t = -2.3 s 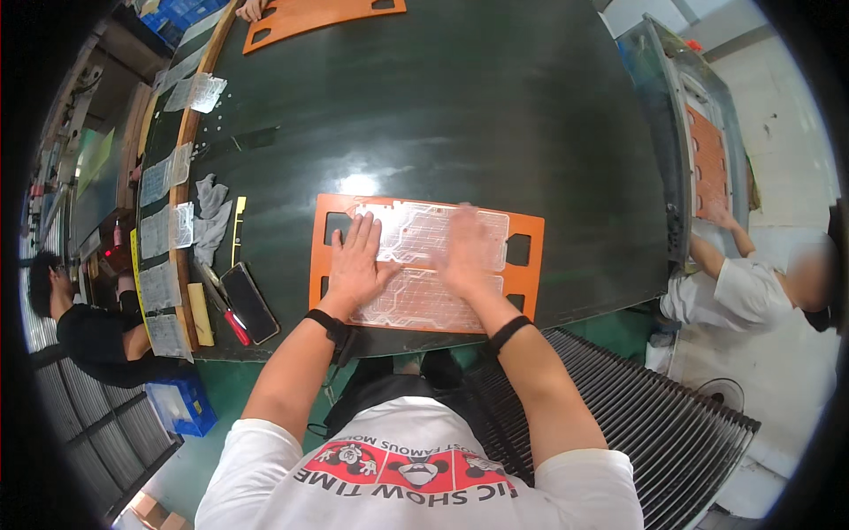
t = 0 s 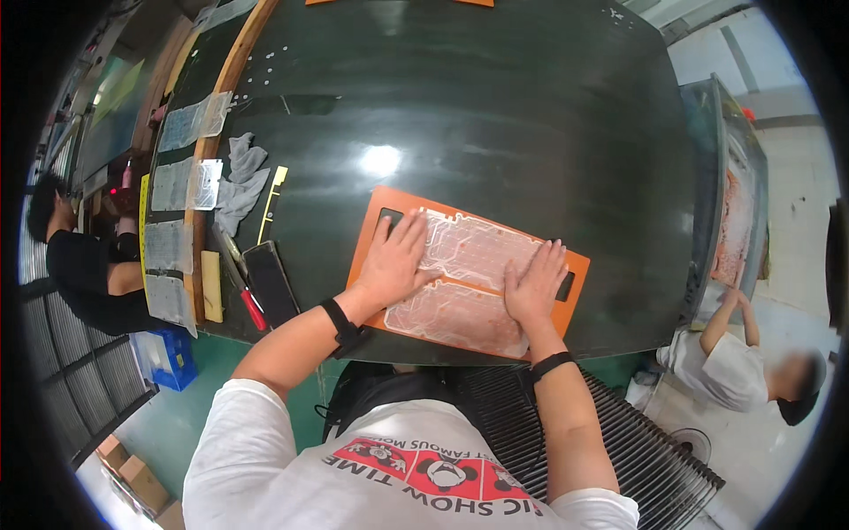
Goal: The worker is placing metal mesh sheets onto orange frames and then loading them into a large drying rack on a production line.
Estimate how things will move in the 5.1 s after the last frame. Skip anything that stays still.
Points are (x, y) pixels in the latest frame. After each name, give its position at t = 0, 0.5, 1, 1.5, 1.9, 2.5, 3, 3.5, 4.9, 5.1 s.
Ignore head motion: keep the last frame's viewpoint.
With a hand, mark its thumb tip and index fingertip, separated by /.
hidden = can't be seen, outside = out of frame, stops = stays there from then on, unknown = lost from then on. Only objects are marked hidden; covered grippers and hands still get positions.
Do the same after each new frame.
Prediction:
orange perforated frame: (464, 281) (464, 281) (464, 281) (464, 281) (472, 278) (455, 320) (478, 279) (465, 278) (640, 304) (640, 304)
silvery dotted mesh sheet: (478, 252) (478, 252) (478, 252) (478, 252) (489, 252) (477, 300) hidden hidden (450, 313) (450, 313)
silvery dotted mesh sheet: (455, 317) (455, 317) (455, 317) (455, 317) (468, 314) (445, 357) hidden hidden (485, 261) (485, 261)
left hand: (436, 272)/(424, 226) (535, 305)/(533, 253) (481, 266)/(472, 212) (452, 247)/(445, 203) (439, 239)/(435, 198) (345, 269)/(373, 250) (370, 244)/(357, 245) (373, 239)/(353, 253) (342, 317)/(341, 310) (328, 297)/(322, 298)
right hand: (511, 266)/(551, 244) (509, 269)/(548, 242) (511, 266)/(555, 245) (460, 264)/(494, 224) (547, 273)/(572, 254) (540, 364)/(542, 349) (565, 321)/(566, 320) (566, 313)/(560, 319) (591, 344)/(578, 344) (524, 354)/(514, 355)

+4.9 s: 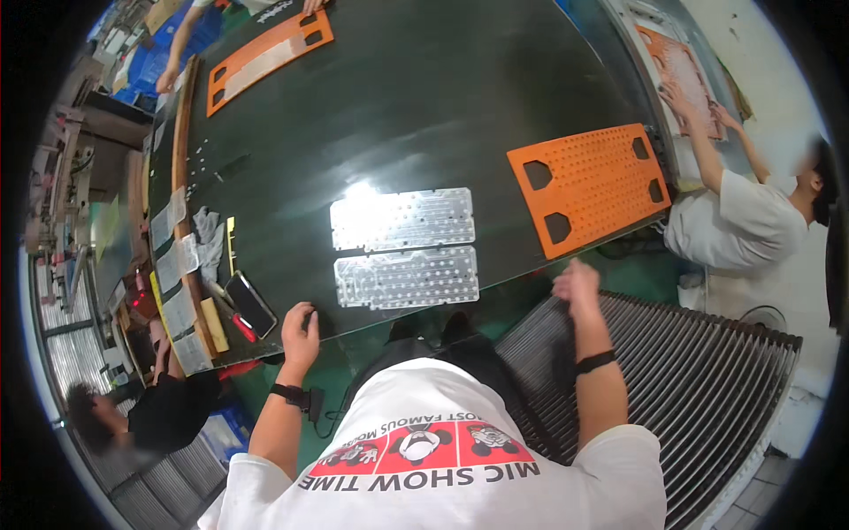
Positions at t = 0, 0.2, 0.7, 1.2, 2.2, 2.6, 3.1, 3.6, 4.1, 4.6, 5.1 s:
silvery dotted mesh sheet: (406, 278) (406, 278) (404, 278) (419, 284) (447, 290) (510, 365) outside outside hidden hidden hidden
silvery dotted mesh sheet: (402, 220) (402, 220) (402, 220) (402, 220) (402, 220) (402, 220) (402, 220) (402, 220) (402, 220) (407, 221) (447, 246)
left hand: (314, 314)/(311, 308) (306, 306)/(302, 309) (303, 303)/(297, 310) (302, 320)/(297, 328) (335, 292)/(326, 294) (333, 292)/(335, 278) (345, 285)/(335, 279) (342, 292)/(332, 286) (354, 302)/(344, 302) (336, 302)/(327, 306) (330, 301)/(322, 303)
right hand: (573, 256)/(562, 263) (500, 292)/(493, 298) (470, 266)/(463, 271) (477, 270)/(475, 273) (504, 291)/(503, 290) (543, 351)/(542, 354) outside outside (582, 342)/(590, 326) (494, 228)/(480, 205) (529, 297)/(527, 276)

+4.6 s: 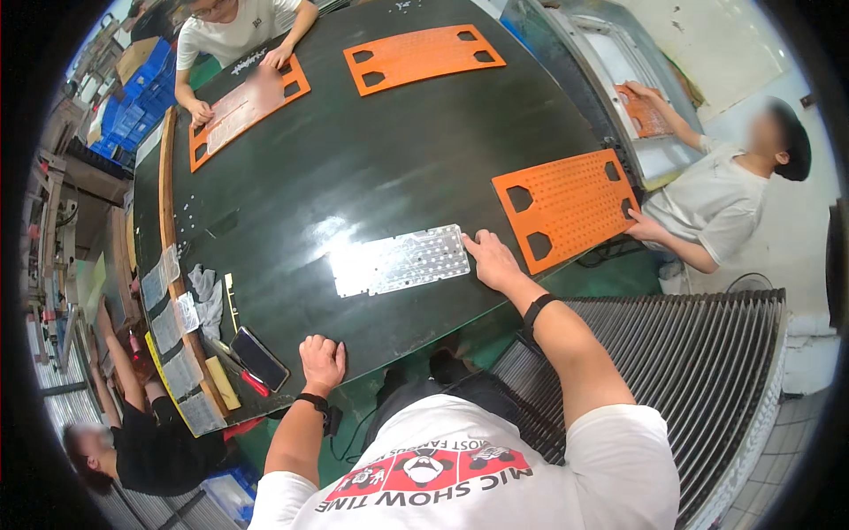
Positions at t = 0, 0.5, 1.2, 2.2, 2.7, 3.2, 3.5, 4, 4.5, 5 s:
silvery dotted mesh sheet: (401, 260) (440, 278) (433, 268) (533, 361) outside outside outside outside outside hidden
left hand: (340, 346)/(333, 351) (334, 346)/(328, 349) (332, 338)/(324, 342) (336, 326)/(328, 327) (337, 323)/(333, 311) (331, 312)/(330, 294) (332, 302)/(334, 282) (355, 312)/(348, 295) (340, 313)/(330, 297) (340, 329)/(330, 314)
right hand: (482, 256)/(466, 236) (523, 314)/(518, 295) (505, 285)/(495, 286) (574, 378)/(571, 375) unknown

